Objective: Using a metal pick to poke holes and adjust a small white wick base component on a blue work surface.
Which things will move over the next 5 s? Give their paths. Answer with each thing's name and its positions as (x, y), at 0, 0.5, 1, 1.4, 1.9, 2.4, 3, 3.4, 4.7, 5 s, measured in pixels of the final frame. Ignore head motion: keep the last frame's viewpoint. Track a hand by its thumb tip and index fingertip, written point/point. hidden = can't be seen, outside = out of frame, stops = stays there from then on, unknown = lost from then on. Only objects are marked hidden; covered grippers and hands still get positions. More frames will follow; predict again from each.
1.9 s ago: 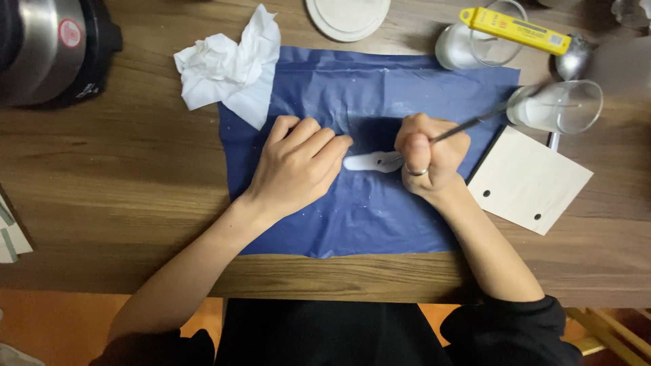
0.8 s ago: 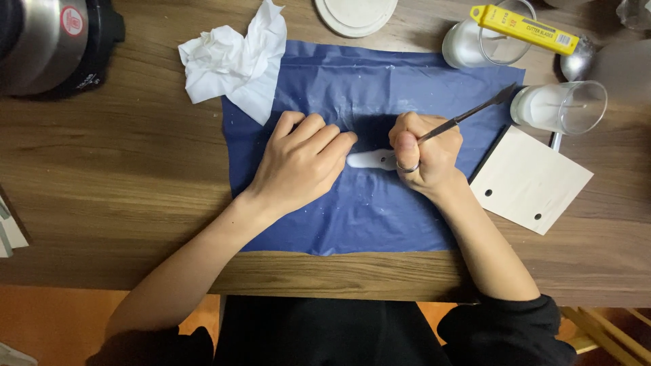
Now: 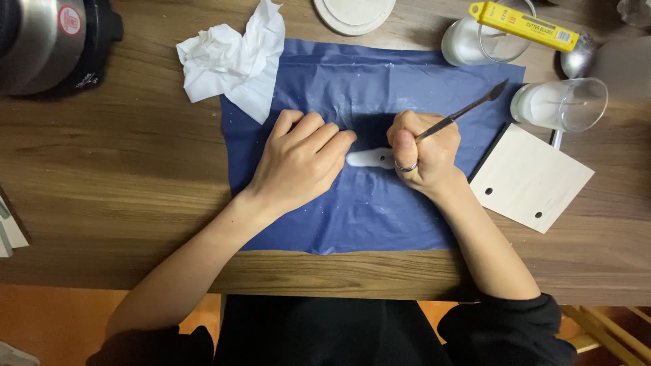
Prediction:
double-ended metal pick: (445, 122) (443, 122) (461, 225) (445, 246) (444, 236) (449, 236) (451, 234) (448, 233) (512, 175) (492, 192)
right hand: (406, 130)/(397, 151) (404, 130)/(396, 151) (441, 221)/(436, 204) (412, 214)/(408, 199) (414, 206)/(406, 193) (417, 206)/(409, 196) (419, 204)/(409, 193) (417, 203)/(409, 189) (432, 171)/(427, 164) (427, 168)/(420, 170)

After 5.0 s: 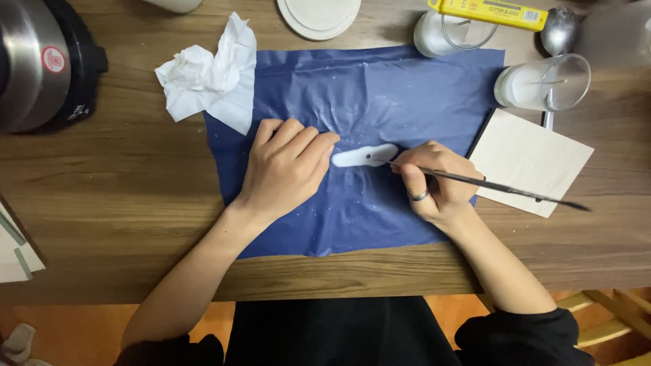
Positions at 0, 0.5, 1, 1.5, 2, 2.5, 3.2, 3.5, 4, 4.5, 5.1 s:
double-ended metal pick: (473, 181) (453, 194) (450, 198) (447, 200) (442, 202) (434, 205) (433, 206) (434, 206) (434, 210) (432, 214) (478, 172)
right hand: (406, 163)/(401, 165) (392, 169)/(390, 173) (389, 172)/(385, 174) (387, 173)/(386, 175) (390, 174)/(386, 176) (394, 174)/(388, 179) (392, 175)/(388, 178) (393, 174)/(388, 179) (394, 177)/(390, 180) (391, 178)/(387, 179) (421, 159)/(405, 162)

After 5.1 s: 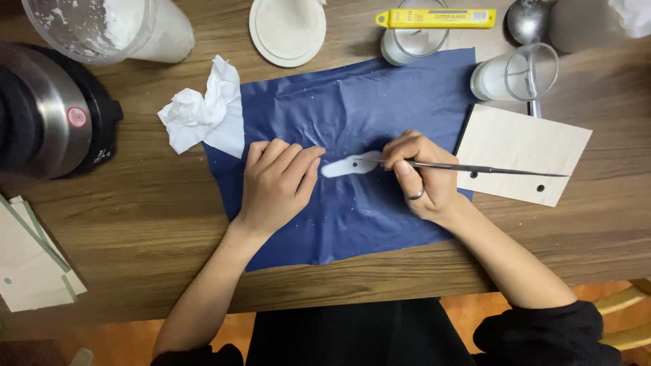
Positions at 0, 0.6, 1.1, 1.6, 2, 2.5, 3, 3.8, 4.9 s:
double-ended metal pick: (458, 167) (439, 182) (433, 178) (428, 182) (412, 181) (419, 164) (421, 169) (421, 169) (406, 227)
left hand: (317, 155)/(325, 154) (317, 154)/(325, 156) (318, 153)/(325, 154) (318, 155)/(325, 155) (296, 162)/(307, 159) (295, 162)/(305, 160) (294, 160)/(305, 159) (266, 204)/(273, 204) (301, 170)/(318, 165)
right hand: (397, 161)/(385, 165) (382, 169)/(378, 175) (380, 166)/(374, 172) (398, 171)/(385, 163) (399, 159)/(379, 151) (418, 142)/(393, 128) (528, 156)/(516, 151) (463, 187)/(440, 188) (412, 243)/(389, 222)

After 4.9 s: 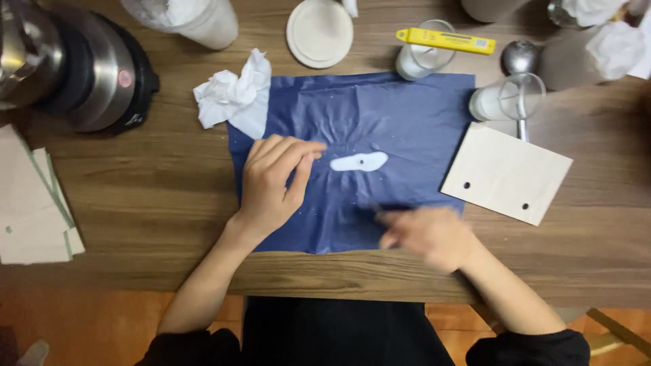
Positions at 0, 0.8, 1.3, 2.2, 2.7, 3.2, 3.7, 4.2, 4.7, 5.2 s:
double-ended metal pick: (399, 226) (359, 251) (358, 243) (355, 248) (370, 263) (367, 258) (379, 259) (358, 243) (369, 253) (362, 241)
left hand: (311, 153)/(326, 152) (314, 162)/(335, 136) (319, 165)/(336, 137) (324, 165)/(334, 159) (343, 100)/(359, 109) (315, 150)/(328, 150) (336, 177)/(343, 174) (335, 183)/(325, 208) (300, 151)/(313, 153) (318, 163)/(330, 157)
right hand: (403, 240)/(383, 220) (345, 228)/(339, 220) (346, 223)/(338, 214) (347, 241)/(344, 235) (362, 252)/(355, 242) (361, 237)/(349, 231) (359, 236)/(352, 229) (357, 243)/(346, 234) (360, 235)/(349, 219) (360, 226)/(346, 210)

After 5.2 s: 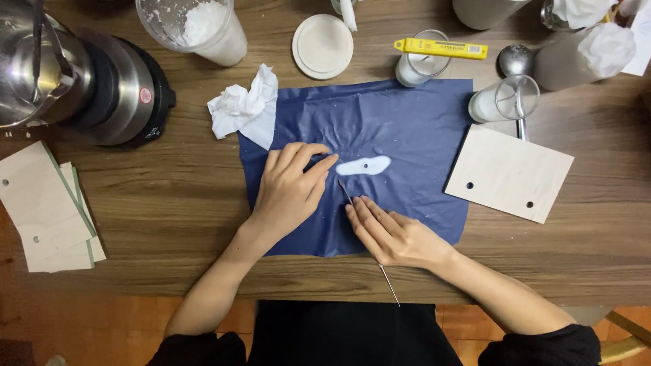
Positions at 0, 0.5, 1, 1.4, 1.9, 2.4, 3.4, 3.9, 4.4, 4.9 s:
left hand: (324, 167)/(335, 161) (329, 173)/(339, 162) (332, 178)/(341, 163) stops

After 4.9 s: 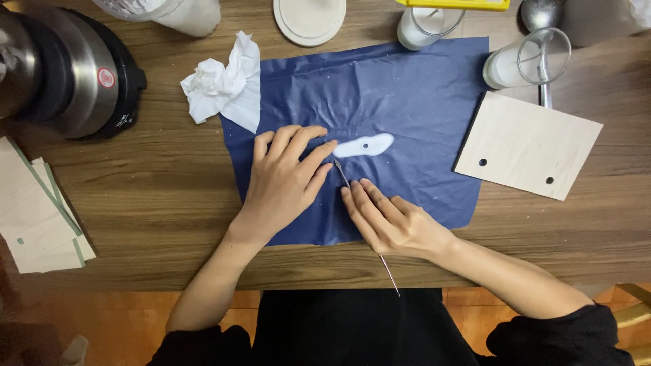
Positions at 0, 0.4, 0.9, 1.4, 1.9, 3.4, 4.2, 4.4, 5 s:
right hand: (361, 210)/(352, 195) (362, 208)/(352, 192) (366, 207)/(351, 193) (364, 206)/(352, 192) (366, 206)/(352, 193) (358, 208)/(344, 192) (359, 211)/(343, 193) (360, 207)/(344, 189) (363, 197)/(349, 187)

